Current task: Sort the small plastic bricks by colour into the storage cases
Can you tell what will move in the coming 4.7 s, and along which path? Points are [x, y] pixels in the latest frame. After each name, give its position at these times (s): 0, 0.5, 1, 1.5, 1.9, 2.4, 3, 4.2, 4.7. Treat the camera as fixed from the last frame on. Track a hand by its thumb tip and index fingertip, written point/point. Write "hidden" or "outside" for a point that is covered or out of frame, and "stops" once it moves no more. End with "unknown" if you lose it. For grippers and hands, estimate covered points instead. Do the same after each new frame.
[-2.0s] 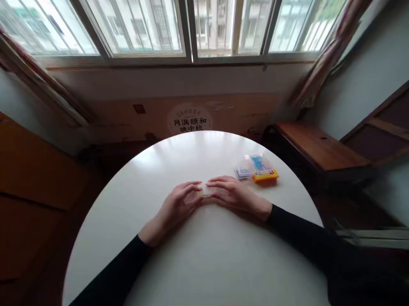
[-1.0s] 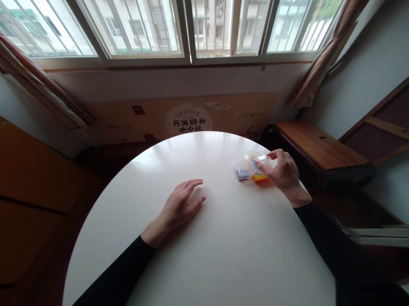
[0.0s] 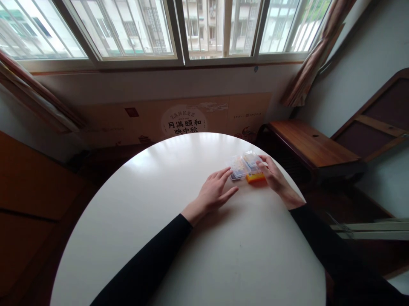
small clear plastic case: [251, 160] [251, 160] [252, 159] [251, 159] [252, 160] [252, 160] [252, 160] [252, 162] [245, 169]
left hand: [238, 189]/[236, 171] [238, 187]/[235, 170] [237, 187]/[234, 169] [231, 192]/[230, 172] [202, 214]/[201, 190] [205, 232]/[201, 199] [205, 231]/[201, 199] [195, 218]/[197, 209] [193, 212]/[194, 201]
right hand: [258, 161]/[256, 157] [257, 162]/[257, 159] [257, 162]/[257, 158] [259, 160]/[261, 155] [229, 202]/[222, 182] [216, 226]/[208, 193] [216, 225]/[209, 193] [245, 171]/[251, 157] [241, 172]/[241, 163]

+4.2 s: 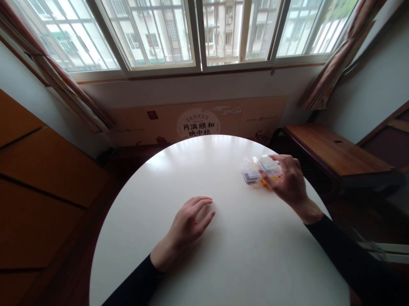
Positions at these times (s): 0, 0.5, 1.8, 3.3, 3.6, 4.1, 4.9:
small clear plastic case: [268, 163] [260, 170] [204, 191] [197, 189] [198, 188] [203, 184] [201, 174]
left hand: [211, 212]/[213, 205] [210, 206]/[210, 197] [199, 198]/[201, 183] [190, 195]/[191, 180] [191, 194]/[192, 181] [197, 197]/[196, 183] [197, 218]/[204, 198]
right hand: [260, 172]/[267, 159] [256, 172]/[257, 164] [215, 191]/[211, 189] [206, 179]/[203, 174] [207, 186]/[203, 182] [209, 174]/[210, 182] [205, 166]/[206, 172]

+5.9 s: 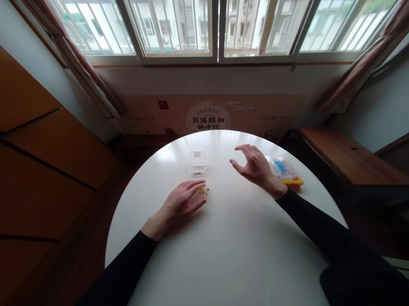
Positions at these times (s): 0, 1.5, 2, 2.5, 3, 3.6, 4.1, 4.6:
clear case for pale yellow bricks: hidden [218, 185] [218, 181] [216, 185] [217, 185] [216, 168] [219, 164] [217, 160]
left hand: [203, 200]/[207, 186] [222, 194]/[220, 182] [216, 194]/[210, 173] [208, 198]/[212, 175] [208, 198]/[213, 176] [210, 180]/[205, 163] [204, 175]/[200, 162] [204, 176]/[202, 168]
right hand: [232, 160]/[235, 151] [225, 195]/[217, 185] [231, 178]/[226, 178] [227, 185]/[222, 183] [227, 179]/[225, 178] [223, 160]/[223, 161] [219, 151]/[222, 152] [220, 152]/[221, 153]

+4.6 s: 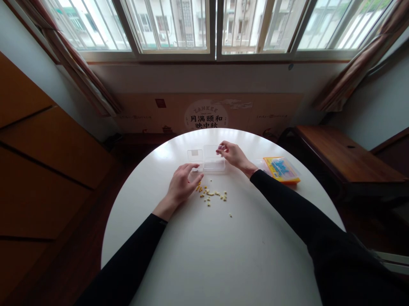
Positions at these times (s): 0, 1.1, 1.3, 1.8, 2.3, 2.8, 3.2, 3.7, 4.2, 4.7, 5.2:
clear case for brown bricks: hidden [257, 172] [239, 181] [214, 179] [211, 178] [217, 181] [222, 186] [223, 189] [223, 176] [239, 161] [235, 158]
left hand: [201, 175]/[200, 167] [202, 173]/[201, 167] [216, 185]/[215, 174] [215, 185]/[211, 172] [215, 185]/[211, 173] [213, 191]/[213, 167] [216, 200]/[220, 174] [219, 203]/[230, 180] [217, 194]/[215, 167] [222, 190]/[221, 169] [218, 189]/[220, 177]
right hand: [218, 151]/[218, 152] [256, 184]/[244, 163] [242, 198]/[226, 166] [216, 194]/[207, 168] [214, 188]/[203, 173] [229, 186]/[217, 172] [233, 191]/[223, 178] [237, 187]/[229, 180] [240, 167]/[237, 165] [242, 148]/[239, 148] [235, 146]/[233, 146]

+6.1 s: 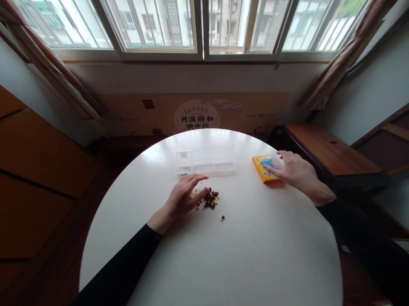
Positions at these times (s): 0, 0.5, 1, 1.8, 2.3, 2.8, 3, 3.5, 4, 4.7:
clear case for blue bricks: [271, 164] [242, 178] [202, 182] [201, 182] [201, 183] [205, 186] [208, 188] [213, 185] [235, 168] [244, 158]
left hand: [207, 190]/[208, 180] [209, 193]/[208, 179] [202, 187]/[199, 176] [202, 187]/[199, 178] [197, 187]/[196, 171] [199, 199]/[204, 174] [200, 202]/[209, 177] [199, 203]/[209, 178] [222, 188]/[225, 166] [219, 181]/[220, 172]
right hand: [266, 166]/[277, 155] [239, 185]/[236, 170] [206, 189]/[199, 178] [208, 189]/[199, 178] [214, 179]/[206, 174] [219, 188]/[212, 180] [220, 189]/[214, 181] [224, 180]/[220, 176] [242, 151]/[240, 153] [247, 145]/[243, 145]

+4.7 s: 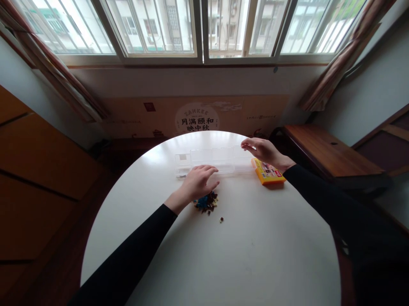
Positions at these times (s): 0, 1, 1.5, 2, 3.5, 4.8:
orange plastic case: [269, 173] [269, 173] [266, 171] [271, 175] [187, 203] [199, 203]
left hand: [218, 182]/[220, 173] [215, 183]/[217, 172] [212, 183]/[214, 171] [213, 190]/[215, 179] [187, 212]/[185, 176] [187, 216]/[212, 180]
right hand: [246, 147]/[242, 147] [241, 152]/[238, 149] [255, 162]/[264, 149] [269, 182]/[275, 169] [205, 200]/[192, 186] [221, 187]/[210, 182]

